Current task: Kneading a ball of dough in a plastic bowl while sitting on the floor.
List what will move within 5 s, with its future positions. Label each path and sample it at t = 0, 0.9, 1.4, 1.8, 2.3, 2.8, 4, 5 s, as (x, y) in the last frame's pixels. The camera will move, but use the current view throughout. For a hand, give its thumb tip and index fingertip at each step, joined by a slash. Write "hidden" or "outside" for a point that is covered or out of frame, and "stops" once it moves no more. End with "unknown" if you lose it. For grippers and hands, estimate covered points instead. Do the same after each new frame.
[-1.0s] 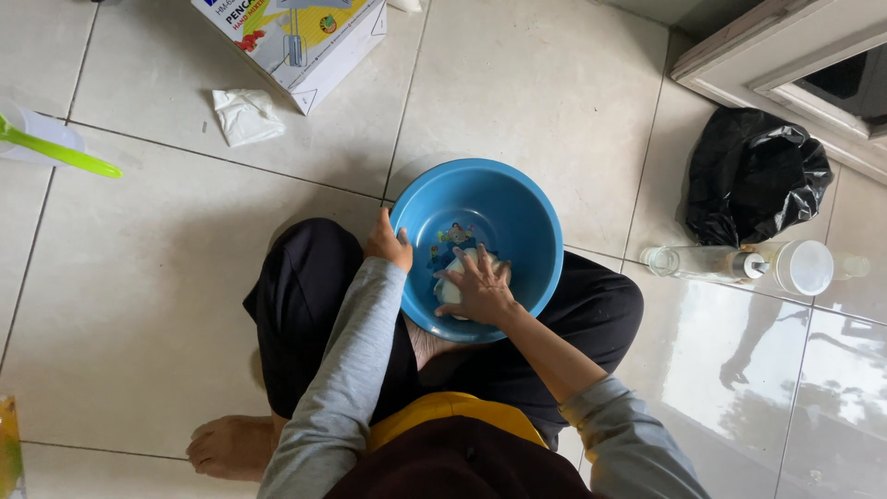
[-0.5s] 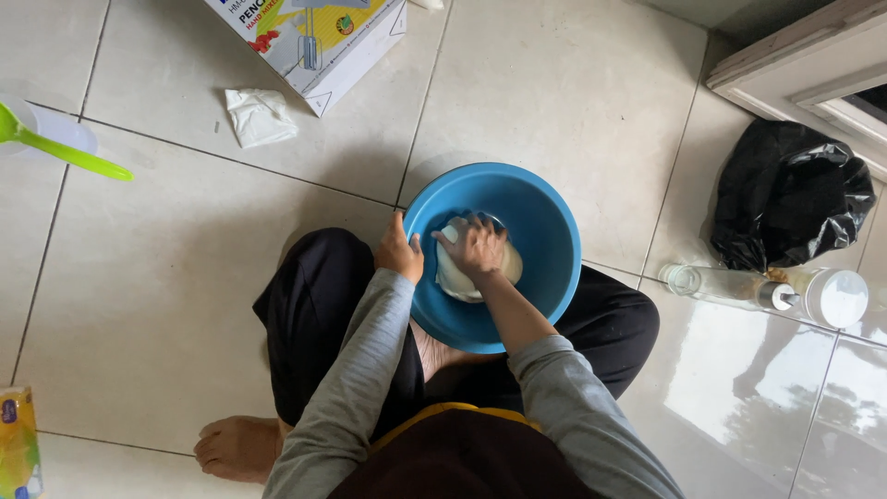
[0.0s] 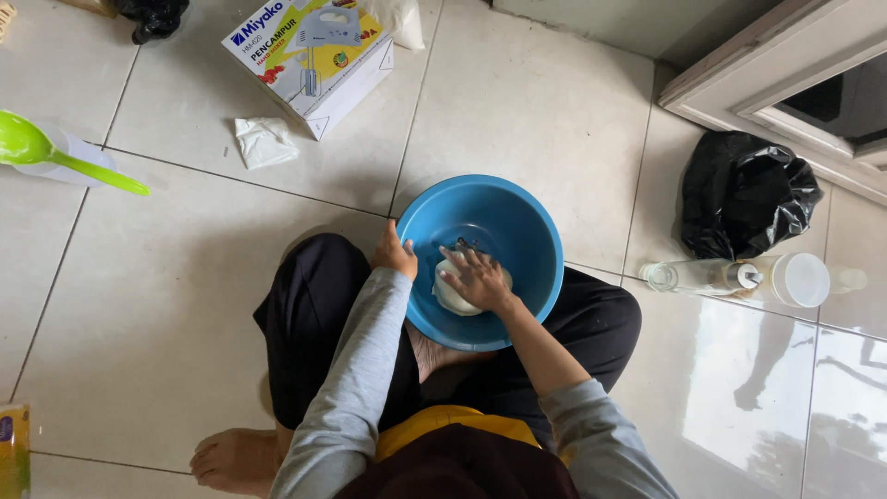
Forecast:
white dough ball: (467, 286) (458, 270) (458, 265) (458, 264) (455, 252) (456, 242) (450, 252) (448, 257)
blue plastic bowl: (478, 262) (479, 261) (475, 257) (474, 257) (473, 256) (472, 245) (479, 253) (487, 253)
right hand: (443, 273)/(441, 250) (433, 244)/(444, 236) (477, 239)/(478, 221) (439, 286)/(465, 290) (425, 251)/(449, 265) (439, 258)/(449, 264) (444, 278)/(453, 265) (482, 251)/(475, 250)

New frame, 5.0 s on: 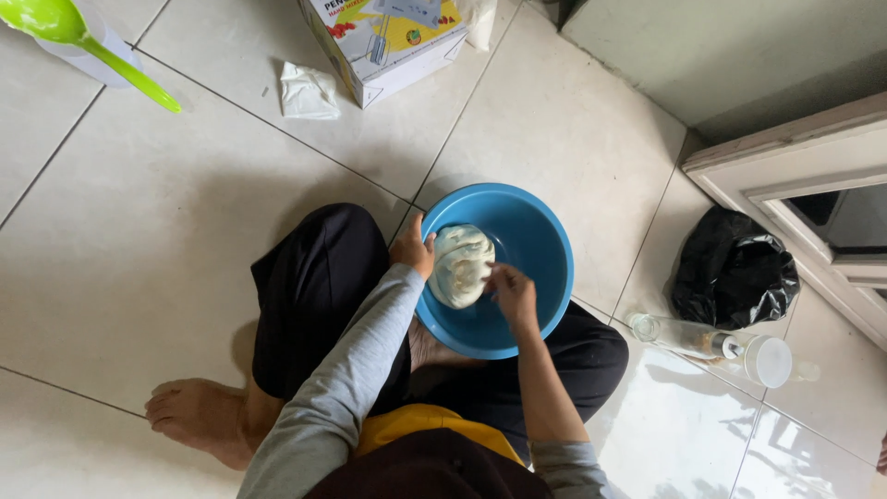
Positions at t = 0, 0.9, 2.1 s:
white dough ball: (460, 265) (451, 281) (473, 267)
right hand: (497, 268)/(488, 265) (428, 254)/(434, 243) (481, 223)/(478, 225)

